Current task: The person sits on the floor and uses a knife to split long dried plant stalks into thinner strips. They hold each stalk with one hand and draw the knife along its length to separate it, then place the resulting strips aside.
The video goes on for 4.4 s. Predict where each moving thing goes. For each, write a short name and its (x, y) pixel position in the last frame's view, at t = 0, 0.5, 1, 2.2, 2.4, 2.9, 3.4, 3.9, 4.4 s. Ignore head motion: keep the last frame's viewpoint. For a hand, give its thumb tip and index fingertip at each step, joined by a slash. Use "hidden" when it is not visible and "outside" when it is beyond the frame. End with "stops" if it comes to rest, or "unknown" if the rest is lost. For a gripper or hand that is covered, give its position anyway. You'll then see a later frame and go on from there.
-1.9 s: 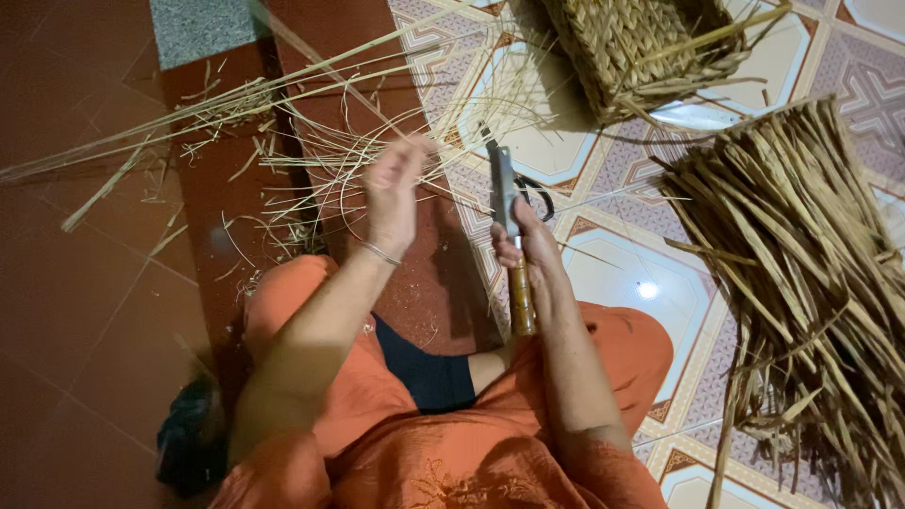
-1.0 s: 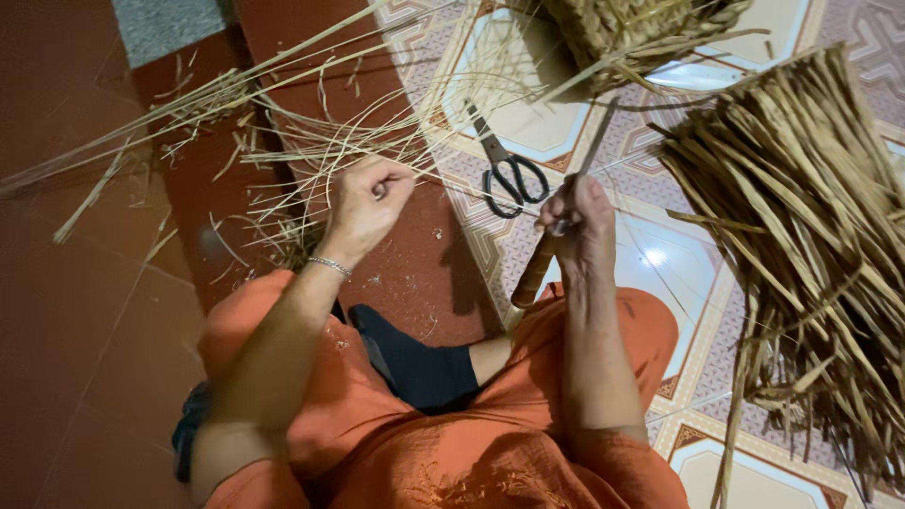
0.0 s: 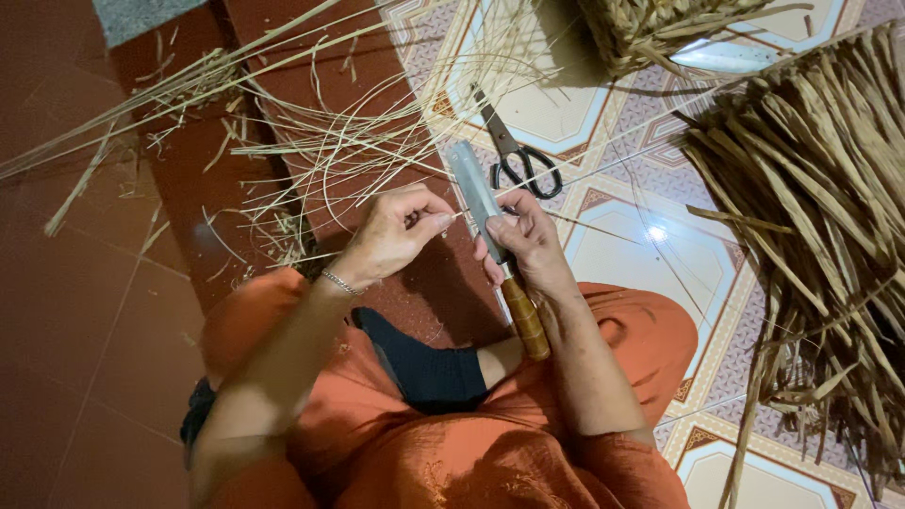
knife with wooden handle: (499, 252) (535, 237) (492, 250) (560, 225) (566, 223) (587, 218) (569, 222) (547, 219) (483, 252)
thin dried stalk strip: (601, 150) (577, 169) (594, 172) (540, 183) (536, 186) (450, 207) (405, 194) (491, 181) (584, 153)
left hand: (448, 219)/(448, 219) (421, 222)/(423, 224) (440, 222)/(443, 217) (412, 229)/(418, 229) (405, 229)/(411, 227) (392, 228)/(399, 224) (401, 203)/(403, 201) (422, 207)/(431, 204) (440, 210)/(446, 206)
right hand: (490, 221)/(490, 207) (530, 201)/(532, 192) (485, 217)/(489, 205) (561, 189)/(567, 182) (574, 189)/(580, 180) (596, 183)/(601, 178) (566, 190)/(562, 165) (540, 183)/(545, 171) (474, 221)/(472, 204)

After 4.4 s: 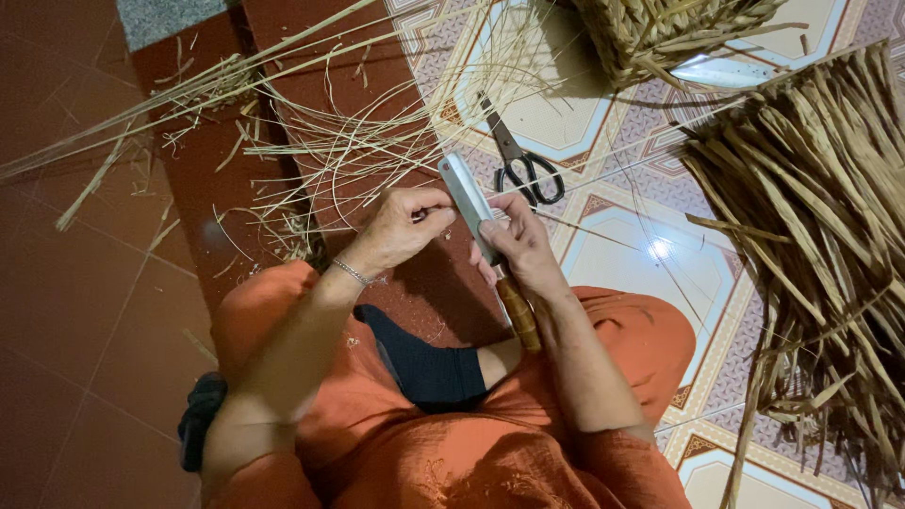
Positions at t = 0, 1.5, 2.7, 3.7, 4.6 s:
knife with wooden handle: (492, 254) (509, 247) (540, 232) (574, 220) (561, 227)
thin dried stalk strip: (594, 160) (597, 182) (540, 193) (469, 213) hidden
left hand: (451, 213)/(456, 209) (447, 220)/(453, 216) (428, 228)/(435, 222) (424, 230)/(433, 231) (422, 195)/(419, 183)
right hand: (485, 223)/(483, 207) (507, 216)/(511, 208) (538, 198)/(545, 192) (582, 190)/(586, 181) (568, 194)/(562, 166)

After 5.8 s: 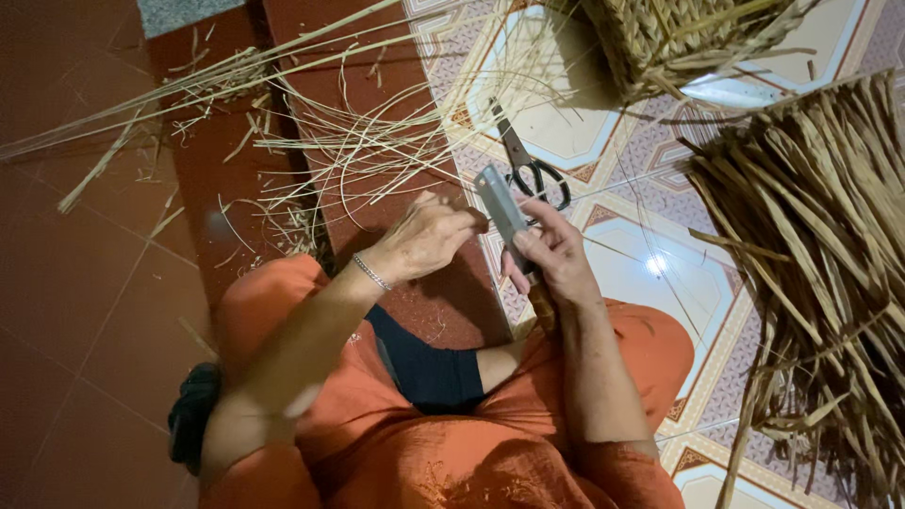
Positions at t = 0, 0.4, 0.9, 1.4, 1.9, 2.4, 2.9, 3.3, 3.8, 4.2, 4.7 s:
knife with wooden handle: (520, 250) (575, 233) (521, 253) (532, 249) (532, 249) (556, 237) (541, 237) (520, 250) (549, 239) (555, 235) (540, 240)
thin dried stalk strip: (622, 181) (603, 179) (622, 176) (620, 184) (619, 186) (611, 190) (602, 191) (513, 219) (520, 213) (512, 213) (489, 221)
left hand: (465, 230)/(463, 235) (461, 218)/(469, 217) (467, 227)/(476, 221) (459, 228)/(468, 223) (462, 228)/(464, 231) (433, 227)/(437, 229) (425, 219)/(431, 222) (459, 231)/(460, 232) (426, 232)/(429, 235) (416, 230)/(419, 233) (441, 235)/(445, 231)
right hand: (519, 237)/(511, 195) (577, 213)/(580, 173) (519, 225)/(516, 216) (532, 220)/(537, 211) (531, 222)/(536, 213) (559, 213)/(564, 203) (544, 211)/(552, 208) (519, 223)/(527, 215) (556, 210)/(561, 209) (564, 208)/(571, 207) (545, 213)/(550, 212)

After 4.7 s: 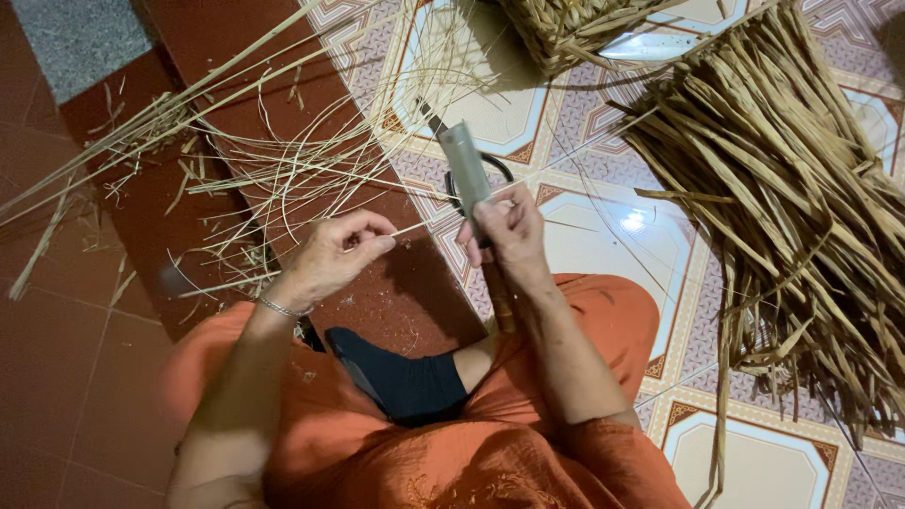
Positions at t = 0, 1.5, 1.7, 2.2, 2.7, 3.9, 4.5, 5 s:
knife with wooden handle: (484, 230) (572, 202) (626, 200) (630, 184) (629, 180) (495, 222) (440, 242) (496, 208)
thin dried stalk strip: (431, 221) (319, 244) (261, 237) (277, 201) hidden hidden hidden hidden
thin dried stalk strip: hidden hidden hidden hidden hidden (399, 125) (405, 174) (523, 132)
left hand: (387, 243)/(391, 238) (311, 249)/(316, 249) (278, 227)/(280, 221) (323, 178)/(328, 179) (376, 172)/(387, 163) (421, 148)/(421, 150) (371, 197)/(369, 193) (350, 230)/(357, 225)
right hand: (482, 204)/(489, 201) (585, 171)/(589, 171) (649, 163)/(642, 171) (661, 153)/(651, 160) (661, 147)/(647, 152) (492, 194)/(489, 152) (431, 213)/(420, 175) (493, 178)/(496, 145)

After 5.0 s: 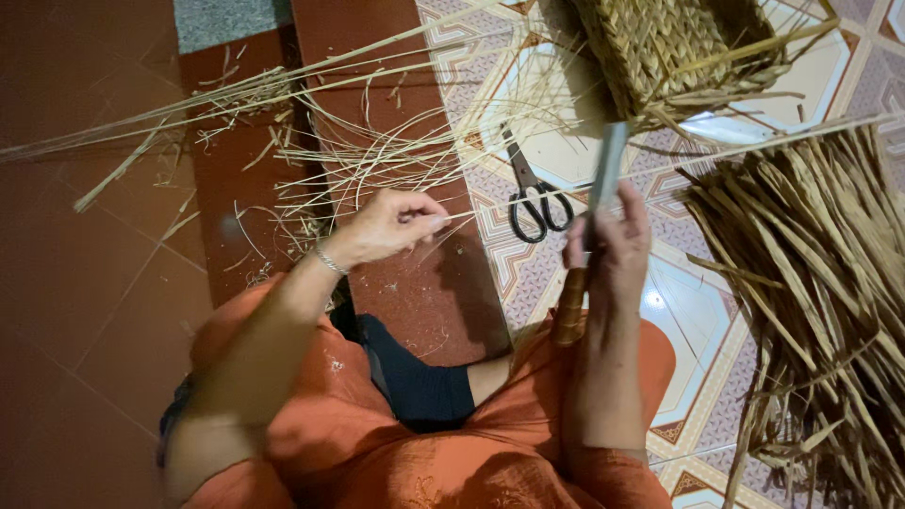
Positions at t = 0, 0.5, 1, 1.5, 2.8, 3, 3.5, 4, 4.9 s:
knife with wooden handle: (591, 236) (511, 271) (532, 264) (548, 250) (538, 259) (549, 256) (562, 244) (513, 250) (574, 250)
thin dried stalk strip: (636, 173) (681, 161) (700, 173) (684, 178) (676, 180) (671, 189) (660, 196) (583, 201) (525, 228)
left hand: (442, 224)/(447, 221) (467, 228)/(474, 229) (483, 239)/(488, 239) (479, 243)/(483, 246) (482, 242)/(487, 242) (478, 242)/(484, 242) (452, 239)/(460, 228) (459, 243)/(469, 233) (447, 244)/(455, 241)
right hand: (598, 207)/(605, 178) (509, 245)/(510, 218) (532, 236)/(533, 221) (552, 230)/(554, 220) (538, 233)/(539, 225) (554, 229)/(557, 222) (565, 222)/(567, 220) (517, 237)/(511, 233) (583, 224)/(589, 222)

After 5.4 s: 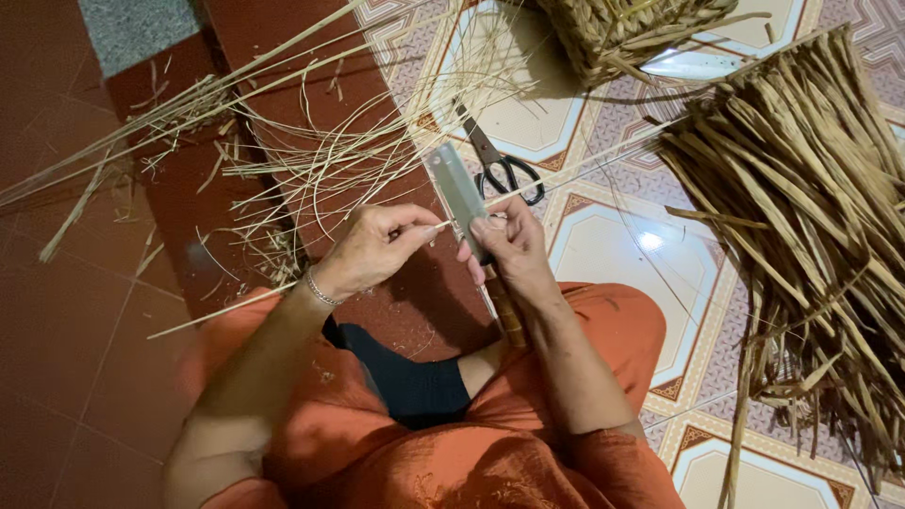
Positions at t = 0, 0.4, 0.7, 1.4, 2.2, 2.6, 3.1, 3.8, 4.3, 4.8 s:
knife with wooden handle: (479, 249) (506, 233) (526, 224) (568, 214) (587, 213) (482, 249) (551, 238) (502, 267) (529, 244) (512, 242)
thin dried stalk strip: (424, 232) (406, 231) (395, 233) (357, 233) (335, 218) (370, 241) (334, 229) (279, 257) (265, 193) (197, 132)
left hand: (433, 229)/(440, 228) (414, 231)/(420, 229) (405, 235)/(412, 231) (374, 231)/(379, 228) (352, 218)/(359, 212) (420, 222)/(425, 217) (411, 216)/(416, 210) (423, 208)/(422, 207) (427, 212)/(423, 211) (304, 131)/(317, 119)
right hand: (478, 221)/(482, 214) (506, 206)/(510, 201) (523, 199)/(526, 195) (581, 185)/(584, 187) (595, 181)/(604, 136) (481, 229)/(472, 187) (578, 173)/(562, 150) (505, 249)/(464, 179) (544, 205)/(515, 151) (510, 198)/(503, 155)

